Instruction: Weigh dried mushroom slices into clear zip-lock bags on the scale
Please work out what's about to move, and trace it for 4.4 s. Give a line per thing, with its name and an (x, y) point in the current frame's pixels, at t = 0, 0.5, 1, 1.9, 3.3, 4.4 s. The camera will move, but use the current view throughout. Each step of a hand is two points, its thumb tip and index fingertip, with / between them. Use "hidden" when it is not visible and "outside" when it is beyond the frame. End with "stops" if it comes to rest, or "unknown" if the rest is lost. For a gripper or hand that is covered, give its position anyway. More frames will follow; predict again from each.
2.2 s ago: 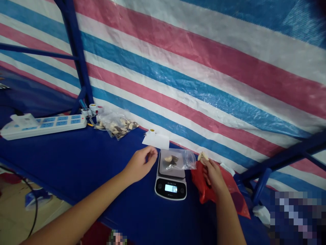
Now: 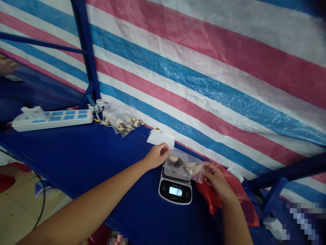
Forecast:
bunch of pale dried mushroom slices: (193, 167) (186, 162) (182, 162) (181, 161) (179, 156) (179, 154)
right hand: (200, 168)/(199, 167) (195, 165)/(195, 163) (200, 171)/(193, 167) (199, 163)/(189, 162) (199, 163)/(188, 160) (199, 163)/(191, 155)

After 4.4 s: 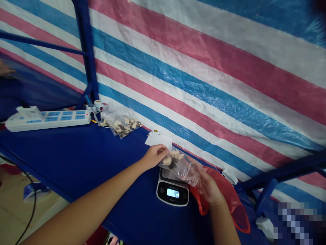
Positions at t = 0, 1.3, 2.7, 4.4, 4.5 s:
left hand: (169, 151)/(167, 153) (166, 150)/(165, 149) (172, 159)/(170, 155) (162, 147)/(161, 148) (161, 147)/(161, 148)
right hand: (196, 165)/(188, 157) (194, 167)/(189, 157) (192, 171)/(188, 156) (204, 172)/(202, 182) (207, 189)/(206, 195)

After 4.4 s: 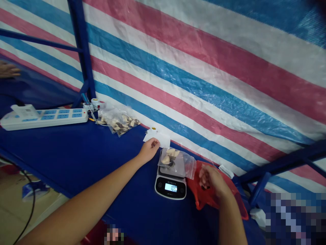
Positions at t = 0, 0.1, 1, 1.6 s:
red plastic bag: (216, 189) (216, 189) (216, 181) (216, 177)
right hand: (201, 167)/(199, 177) (203, 183)/(203, 189) unknown

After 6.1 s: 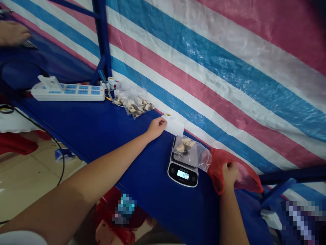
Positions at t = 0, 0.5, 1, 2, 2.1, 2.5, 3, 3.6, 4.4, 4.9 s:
clear zip-lock bag: (192, 152) (192, 152) (192, 152) (192, 152) (192, 152) (192, 152) (192, 152) (197, 154) (197, 145) (199, 145)
bunch of pale dried mushroom slices: (188, 143) (188, 143) (188, 143) (188, 143) (188, 143) (188, 143) (188, 143) (192, 146) (197, 135) (202, 143)
dark dried mushroom slice: (185, 151) (185, 151) (185, 151) (185, 151) (185, 151) (185, 151) (185, 151) (189, 154) (189, 137) (192, 149)
left hand: (166, 123)/(167, 124) (167, 124)/(166, 125) (168, 124)/(167, 125) (168, 124)/(168, 126) (168, 124)/(167, 126) (168, 125)/(168, 126) (175, 129)/(174, 128) (187, 153)/(190, 145) (191, 131)/(193, 136) (191, 135)/(189, 141)
right hand: (223, 159)/(223, 162) (226, 163)/(225, 167) (233, 161)/(232, 166) (232, 166)/(234, 172) unknown

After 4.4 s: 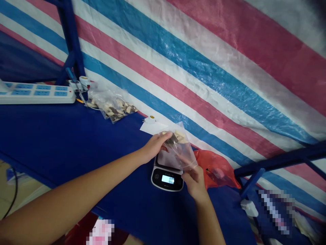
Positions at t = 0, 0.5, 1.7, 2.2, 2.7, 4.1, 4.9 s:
clear zip-lock bag: (180, 148) (183, 148) (179, 150) (180, 149) (184, 143) (168, 136) (168, 138)
red plastic bag: (215, 169) (215, 169) (215, 169) (215, 169) (215, 169) (215, 169) (206, 171)
bunch of pale dried mushroom slices: (180, 137) (185, 146) (186, 160) (191, 164) (215, 164) hidden hidden
dark dried mushroom slice: (173, 140) (176, 152) (177, 154) (178, 154) (198, 155) hidden hidden
left hand: (173, 133)/(176, 139) (174, 138)/(172, 144) (174, 140)/(169, 143) (178, 147)/(175, 146) (171, 138)/(166, 138) (155, 128)/(151, 128) (154, 129)/(151, 128)
right hand: (180, 167)/(179, 156) (184, 156)/(189, 149) (185, 157)/(185, 152) (181, 159)/(183, 155) (201, 158)/(211, 163) unknown

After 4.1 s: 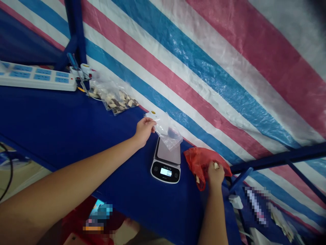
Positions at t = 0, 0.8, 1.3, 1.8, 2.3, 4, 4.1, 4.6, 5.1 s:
clear zip-lock bag: (168, 132) (167, 134) (168, 137) (166, 137) (167, 138) (172, 146) stops
pale dried mushroom slice: hidden hidden hidden hidden (206, 167) hidden hidden (192, 158) (189, 156)
left hand: (156, 123)/(152, 122) (155, 124)/(152, 123) (157, 126)/(153, 126) (155, 124)/(151, 124) (155, 127)/(152, 127) (160, 136)/(160, 134) stops

